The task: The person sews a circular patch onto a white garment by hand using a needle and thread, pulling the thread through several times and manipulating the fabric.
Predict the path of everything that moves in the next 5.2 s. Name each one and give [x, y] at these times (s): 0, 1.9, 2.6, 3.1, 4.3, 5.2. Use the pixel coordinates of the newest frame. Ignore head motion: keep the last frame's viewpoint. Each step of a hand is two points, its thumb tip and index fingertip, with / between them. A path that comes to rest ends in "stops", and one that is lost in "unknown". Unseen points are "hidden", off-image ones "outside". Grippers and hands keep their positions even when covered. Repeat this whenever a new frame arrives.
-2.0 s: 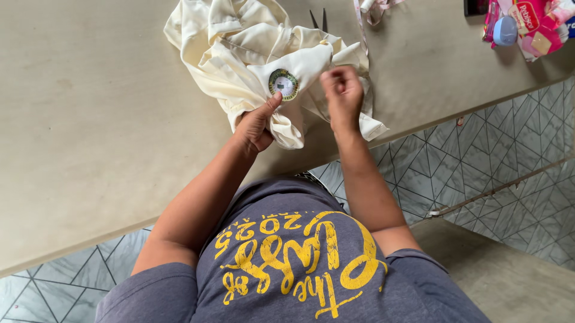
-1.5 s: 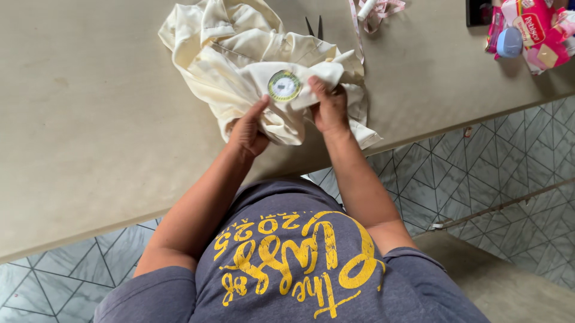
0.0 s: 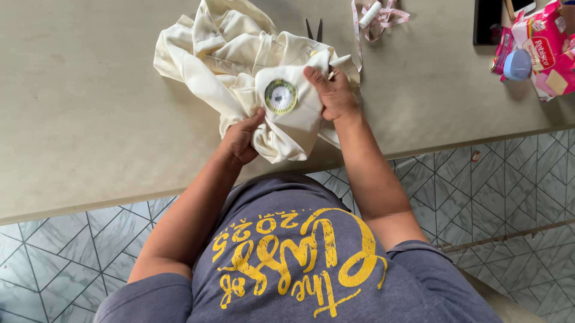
sewing needle with white thread: hidden hidden [346, 97] hidden [281, 109] [281, 110]
left hand: [261, 110]/[271, 105] [281, 111]/[280, 102] [276, 110]/[276, 99] [283, 114]/[285, 105] [273, 109]/[275, 99] [274, 111]/[277, 103]

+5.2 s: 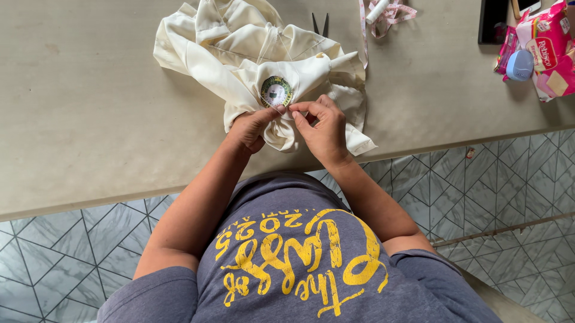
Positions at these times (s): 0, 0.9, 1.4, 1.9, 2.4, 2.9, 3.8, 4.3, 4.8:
right hand: [294, 113]/[293, 107] [295, 113]/[294, 108] [295, 113]/[294, 108] [294, 111]/[293, 108] [293, 111]/[292, 107] [294, 111]/[292, 106] [292, 109]/[294, 107] [291, 105]/[297, 104] [285, 97]/[292, 89]

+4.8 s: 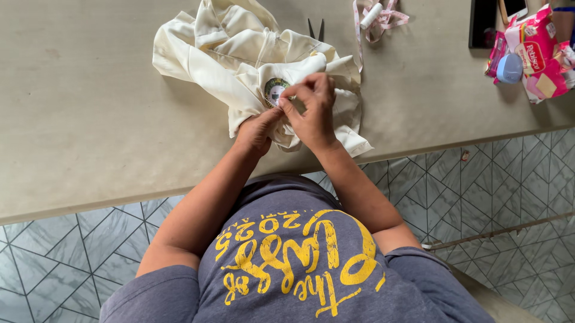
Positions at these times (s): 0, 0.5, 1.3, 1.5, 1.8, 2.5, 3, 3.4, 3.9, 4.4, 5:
sewing needle with white thread: [279, 100] [328, 109] [297, 97] [290, 95] [290, 98] [289, 123] [325, 99] [300, 138] hidden hidden hidden
left hand: [281, 107]/[282, 99] [273, 95]/[276, 88] [276, 88]/[277, 83] [277, 90]/[280, 85] [277, 90]/[279, 85] [275, 86]/[275, 82] [274, 87]/[273, 77] [275, 86]/[274, 79] [280, 98]/[282, 88] [278, 100]/[276, 84] [273, 102]/[269, 83]
right hand: [283, 99]/[289, 91] [362, 84]/[358, 86] [314, 100]/[317, 86] [292, 99]/[294, 91] [295, 100]/[296, 98] [294, 127]/[292, 128] [333, 105]/[331, 104] [308, 148]/[307, 149] [309, 83]/[301, 80] [288, 86]/[288, 75] [284, 85]/[283, 74]

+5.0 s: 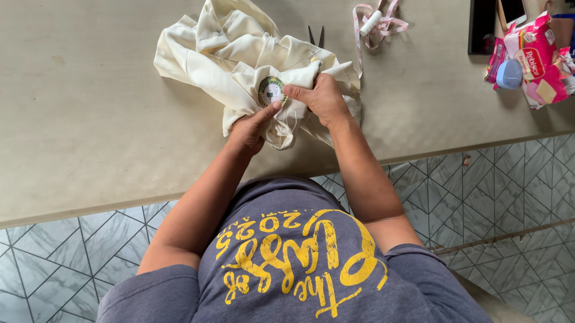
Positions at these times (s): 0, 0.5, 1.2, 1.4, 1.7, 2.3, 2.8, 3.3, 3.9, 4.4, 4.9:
cream-white garment with round patch: [256, 67] [267, 73] [256, 72] [257, 71] [264, 70] [266, 66] [266, 71] [256, 74] [256, 77] [270, 78] [283, 69]
sewing needle with white thread: hidden hidden [423, 143] [408, 144] [376, 126] [292, 82] hidden hidden hidden [432, 167] [422, 130]
left hand: [277, 106]/[273, 88] [282, 79]/[278, 74] [269, 70]/[268, 69] [270, 70]/[266, 67] [273, 70]/[267, 65] [279, 80]/[277, 74] [278, 82]/[270, 71] [272, 76]/[271, 78] [271, 71]/[274, 72] [285, 79]/[281, 78] [297, 91]/[290, 78]
right hand: [287, 89]/[286, 79] [414, 95]/[418, 93] [455, 155]/[455, 155] [441, 147]/[440, 147] [356, 127]/[358, 115] [293, 87]/[297, 85] [304, 107]/[311, 109] [366, 150]/[365, 152] [412, 193]/[411, 194] [465, 180]/[463, 182] [454, 108]/[458, 109]

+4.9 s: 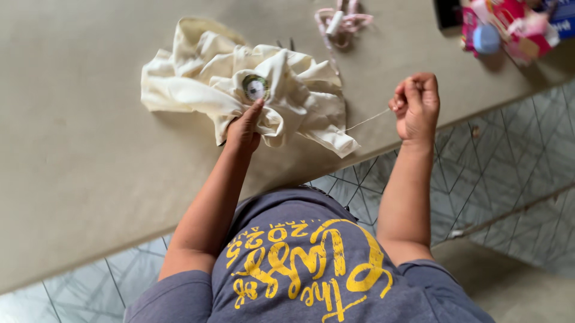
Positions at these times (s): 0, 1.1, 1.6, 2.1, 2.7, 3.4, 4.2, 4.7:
cream-white garment with round patch: [243, 84] [248, 77] [243, 75] [243, 75] [243, 76] [243, 76] [245, 77] [243, 72]
sewing needle with white thread: [388, 109] hidden [273, 106] [273, 104] [274, 106] [275, 107] [271, 106] [265, 89]
left hand: [260, 102]/[253, 91] [272, 112]/[268, 104] [266, 107]/[264, 99] [267, 106]/[265, 99] [268, 108]/[267, 101] [266, 104]/[265, 98] [270, 105]/[270, 99] [266, 95]/[265, 90]
right hand: [412, 80]/[416, 80] [244, 158]/[241, 153] [281, 108]/[277, 104] [282, 107]/[277, 103] [282, 108]/[278, 104] [281, 107]/[279, 105] [273, 100]/[281, 95] [271, 83]/[275, 82]

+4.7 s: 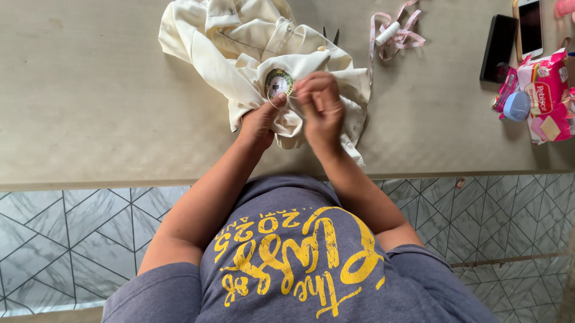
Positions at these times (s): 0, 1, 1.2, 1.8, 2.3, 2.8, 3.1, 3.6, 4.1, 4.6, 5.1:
sewing needle with white thread: [292, 95] [414, 132] [443, 136] [290, 90] [291, 102] [291, 95] [291, 91] [291, 85] [292, 91] [293, 98] [294, 105]
left hand: [281, 94]/[280, 87] [271, 72]/[272, 70] [269, 72]/[270, 70] [276, 85]/[278, 81] [280, 87]/[277, 79] [281, 87]/[279, 82] [281, 93]/[280, 84] [284, 96]/[280, 86] [291, 103]/[286, 92] [290, 104]/[293, 100] [285, 102]/[283, 91]
right hand: [301, 92]/[304, 92] [422, 100]/[424, 103] [461, 104]/[472, 107] [296, 94]/[297, 85] [288, 99]/[291, 96] [285, 100]/[286, 99] [291, 81]/[292, 85] [295, 79]/[298, 84] [321, 18]/[322, 8] [202, 151]/[199, 149] [300, 111]/[299, 106]

